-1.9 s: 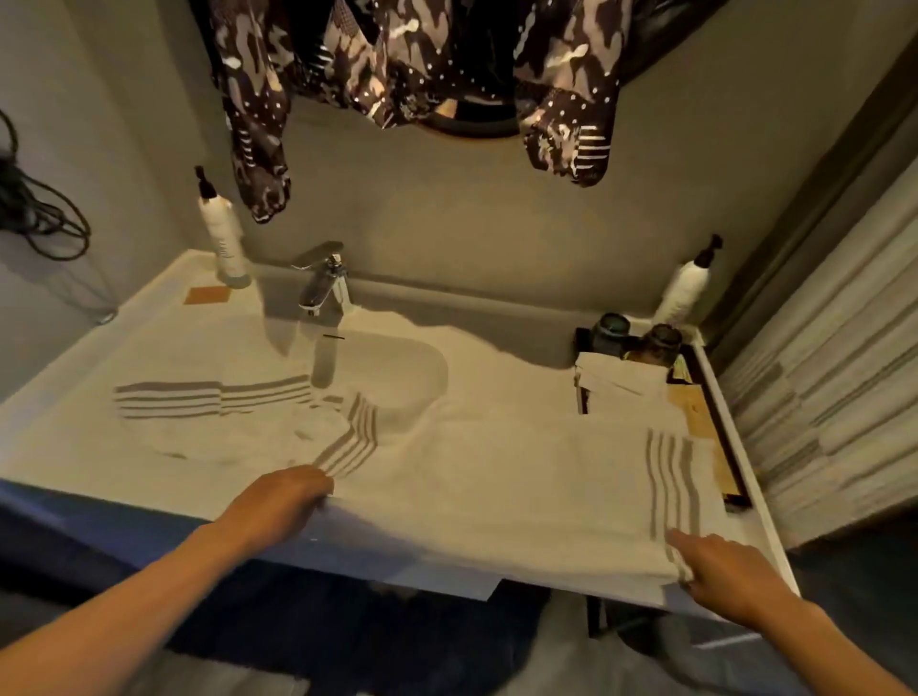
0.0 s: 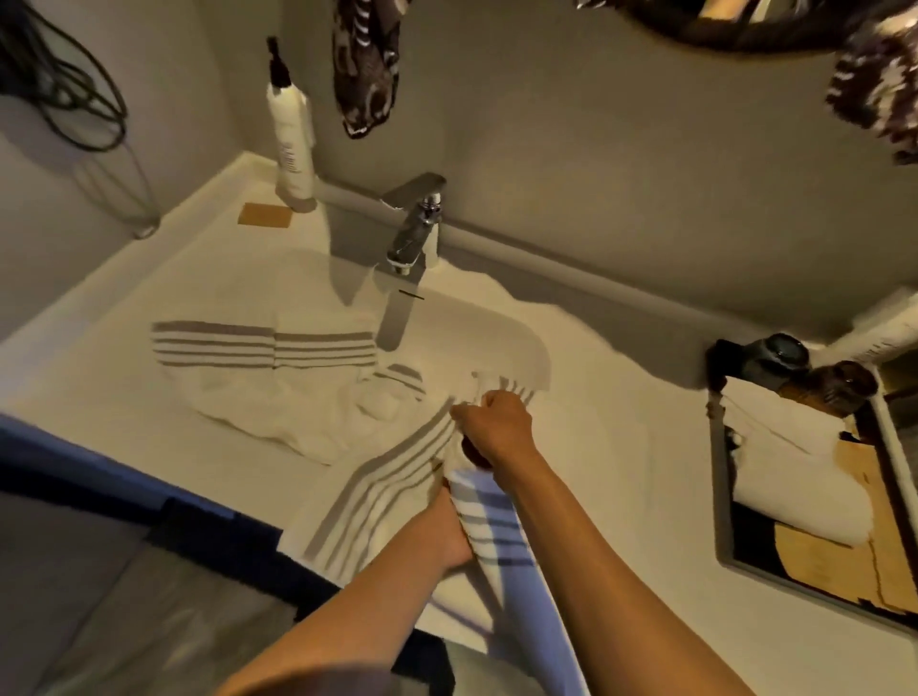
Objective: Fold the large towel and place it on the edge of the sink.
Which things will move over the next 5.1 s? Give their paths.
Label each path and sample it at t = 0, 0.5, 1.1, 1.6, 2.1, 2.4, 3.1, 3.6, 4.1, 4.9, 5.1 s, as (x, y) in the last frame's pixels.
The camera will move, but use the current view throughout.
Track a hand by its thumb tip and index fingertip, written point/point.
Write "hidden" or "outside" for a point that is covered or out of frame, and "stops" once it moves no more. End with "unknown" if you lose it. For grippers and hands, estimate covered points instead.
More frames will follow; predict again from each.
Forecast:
white towel with gray stripes: (495, 545) (439, 530) (457, 503) (446, 537) (440, 510) (437, 515) (564, 535) (592, 577) (592, 574) (579, 633) (597, 667)
right hand: (461, 415)/(484, 424) (426, 410)/(441, 435) (305, 510)/(307, 524) (465, 392)/(468, 383) (423, 384)/(444, 378) (452, 379)/(468, 368) (712, 512)/(724, 508) (690, 641)/(716, 658) outside outside outside

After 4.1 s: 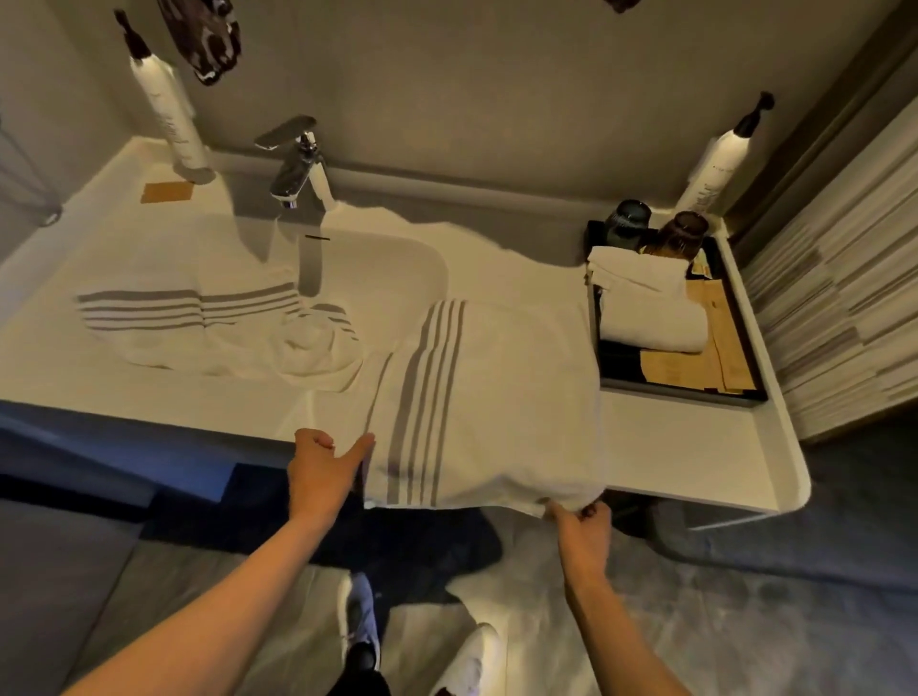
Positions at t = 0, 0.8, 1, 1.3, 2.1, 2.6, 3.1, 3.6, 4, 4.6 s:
white towel with gray stripes: (485, 409) (475, 449) (472, 449) (483, 404) (487, 354) (478, 369) (478, 368) (467, 371) (495, 364) (498, 367)
left hand: (371, 435)/(334, 448) (364, 528)/(356, 514) (350, 488)/(323, 437) (341, 399)/(372, 390) (434, 307)/(436, 284) (435, 330)/(401, 307) (404, 331)/(365, 354) (363, 343)/(356, 348) (495, 358)/(504, 336) (490, 366)/(484, 329)
right hand: (541, 507)/(570, 499) (561, 545)/(574, 534) (585, 534)/(590, 506) (610, 447)/(594, 433) (546, 332)/(545, 309) (531, 352)/(535, 333) (530, 345)/(524, 328) (528, 328)/(529, 329) (524, 352)/(521, 326) (552, 389)/(566, 367)

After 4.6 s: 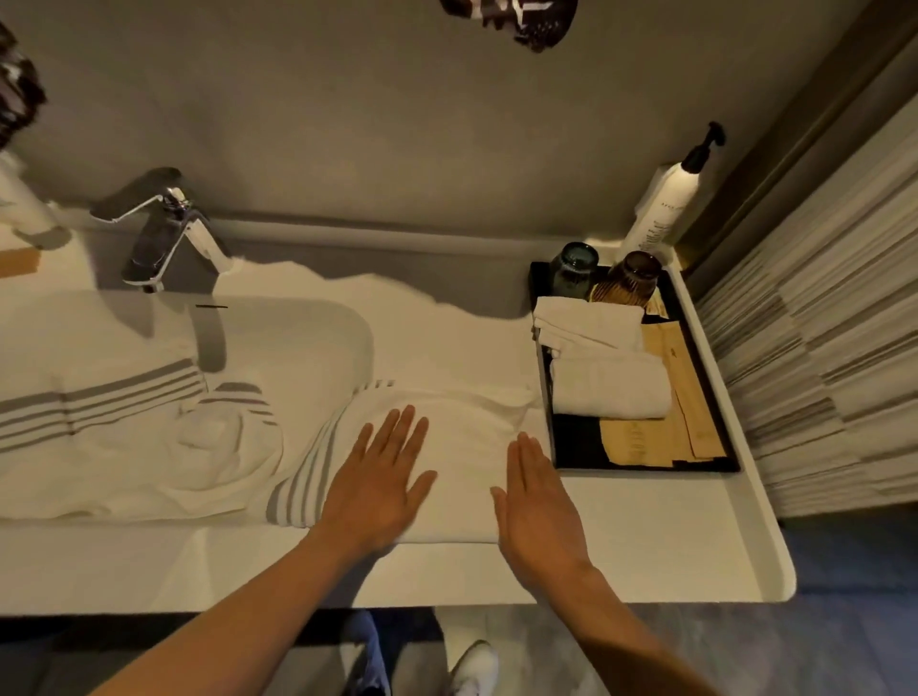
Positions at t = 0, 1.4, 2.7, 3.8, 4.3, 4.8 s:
white towel with gray stripes: (438, 466) (447, 473) (424, 467) (428, 454) (441, 458) (481, 465)
left hand: (427, 470)/(417, 420) (384, 442)/(399, 449) (396, 497)/(415, 456) (418, 439)/(397, 461) (406, 439)/(422, 474) (441, 463)/(454, 481)
right hand: (502, 489)/(518, 454) (486, 411)/(494, 432) (458, 451)/(497, 443) (420, 484)/(423, 454) (436, 519)/(453, 483) (537, 491)/(548, 467)

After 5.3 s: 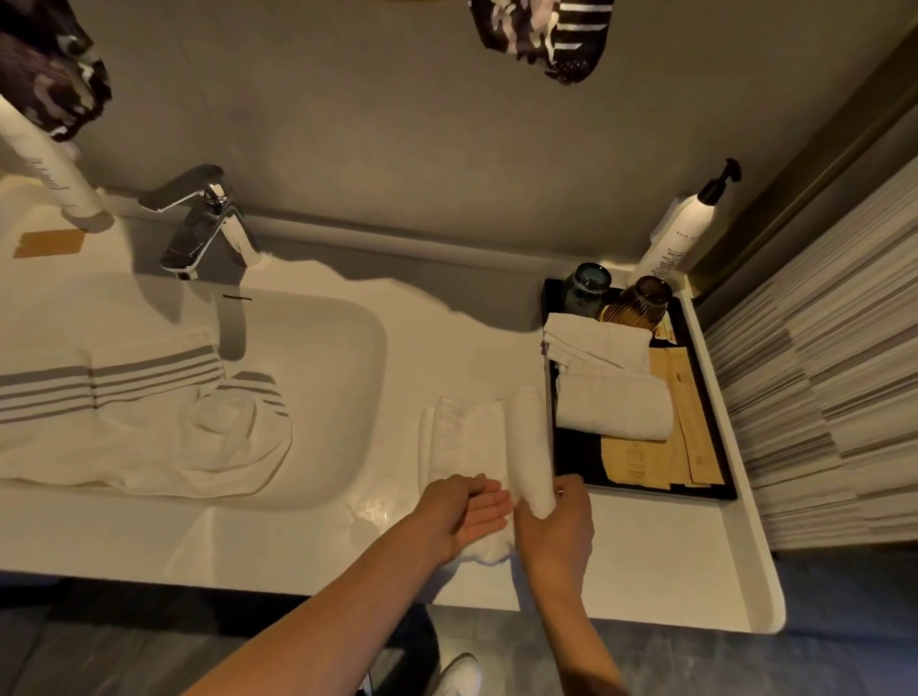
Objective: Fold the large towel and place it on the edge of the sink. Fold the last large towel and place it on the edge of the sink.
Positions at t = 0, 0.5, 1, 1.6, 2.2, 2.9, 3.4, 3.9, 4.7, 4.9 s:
white towel with gray stripes: (491, 466) (470, 463) (458, 467) (461, 460) (469, 468) (476, 443) (419, 443) (378, 391) (323, 257) (323, 257)
left hand: (487, 484)/(504, 495) (444, 493)/(455, 491) (456, 463)/(440, 438) (449, 458)/(459, 412) (437, 411)/(410, 410) (421, 434)/(426, 473) (423, 405)/(413, 418) (353, 391)/(349, 384) (294, 317)/(305, 300) (292, 370)/(302, 370)
right hand: (524, 496)/(542, 486) (489, 519)/(504, 481) (425, 545)/(428, 541) (418, 532)/(457, 484) (444, 503)/(503, 461) (475, 477)/(502, 451) (448, 448)/(425, 455) (384, 371)/(402, 370) (336, 318)/(327, 319) (324, 336)/(316, 341)

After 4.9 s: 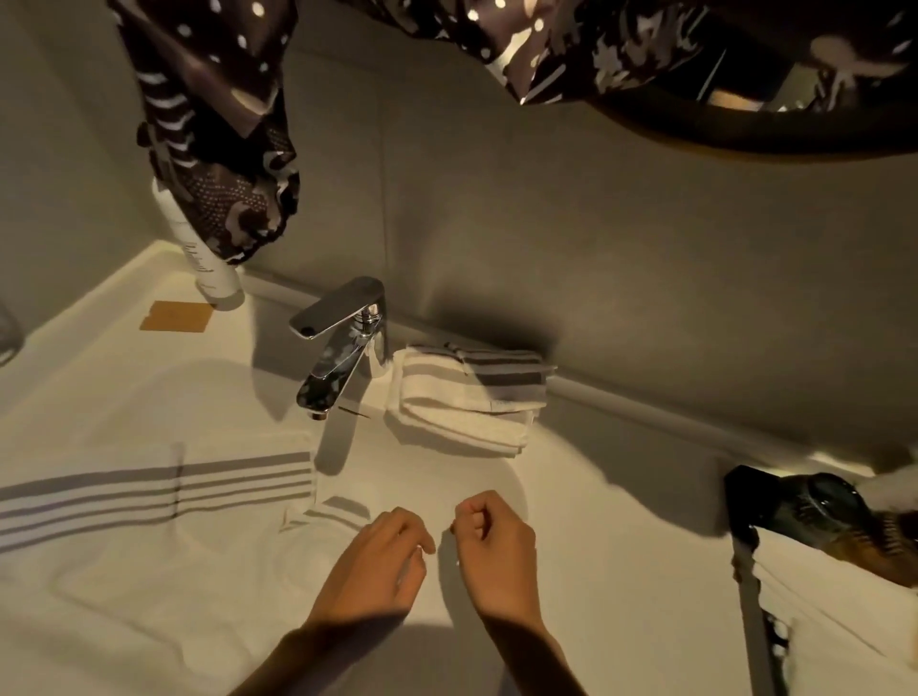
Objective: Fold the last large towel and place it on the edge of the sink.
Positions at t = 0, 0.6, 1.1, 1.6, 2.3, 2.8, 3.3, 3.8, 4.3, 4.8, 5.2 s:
white towel with gray stripes: (165, 552) (165, 552) (202, 542) (402, 674) outside hidden outside outside outside outside outside
left hand: (418, 552)/(430, 556) (243, 686)/(241, 661) (247, 660)/(245, 640) (342, 657)/(345, 628) outside/(536, 654) outside outside outside outside outside outside
right hand: (466, 514)/(456, 522) (318, 641)/(317, 641) (335, 584)/(345, 577) (573, 607)/(540, 618) outside unknown

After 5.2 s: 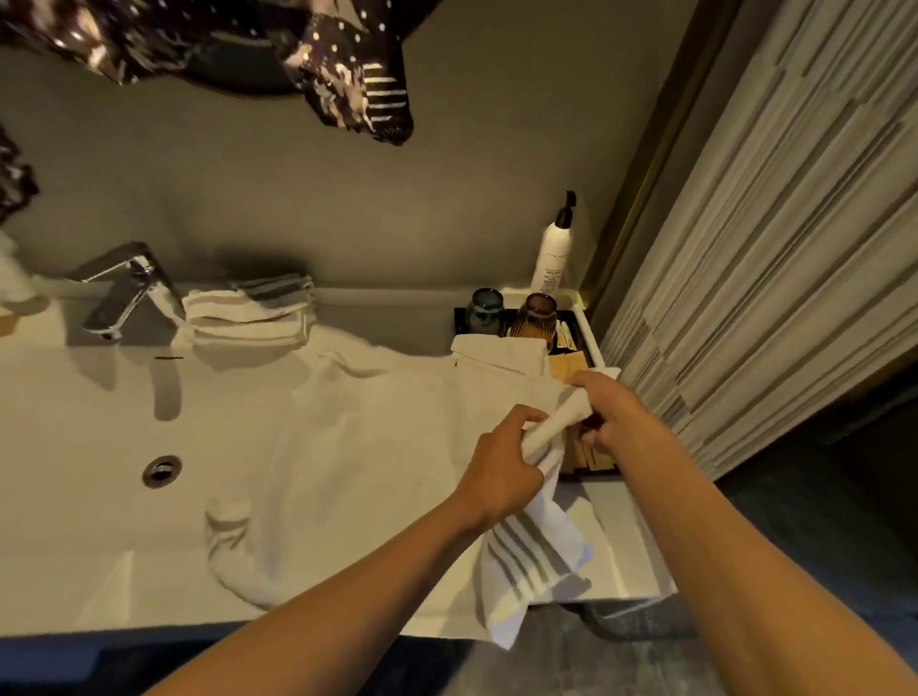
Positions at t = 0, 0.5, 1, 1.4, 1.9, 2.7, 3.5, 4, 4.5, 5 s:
white towel with gray stripes: (409, 474) (338, 478) (328, 488) (318, 484) (334, 468) (302, 469) (328, 473) (289, 455) (316, 488) (298, 487)
left hand: (549, 453)/(548, 425) (391, 442)/(378, 419) (221, 531)/(236, 520) (174, 519)/(180, 528) (243, 453)/(234, 479) (196, 465)/(198, 489) (250, 448)/(246, 456) (261, 419)/(253, 444) (260, 426)/(248, 437) (191, 469)/(188, 471)
right hand: (561, 385)/(567, 394) (454, 274)/(459, 282) (355, 306)/(363, 304) (290, 350)/(310, 364) (304, 365)/(337, 367) (278, 342)/(282, 341) (286, 439)/(280, 435) (252, 412)/(254, 410) (282, 426)/(294, 407) (349, 404)/(387, 378)

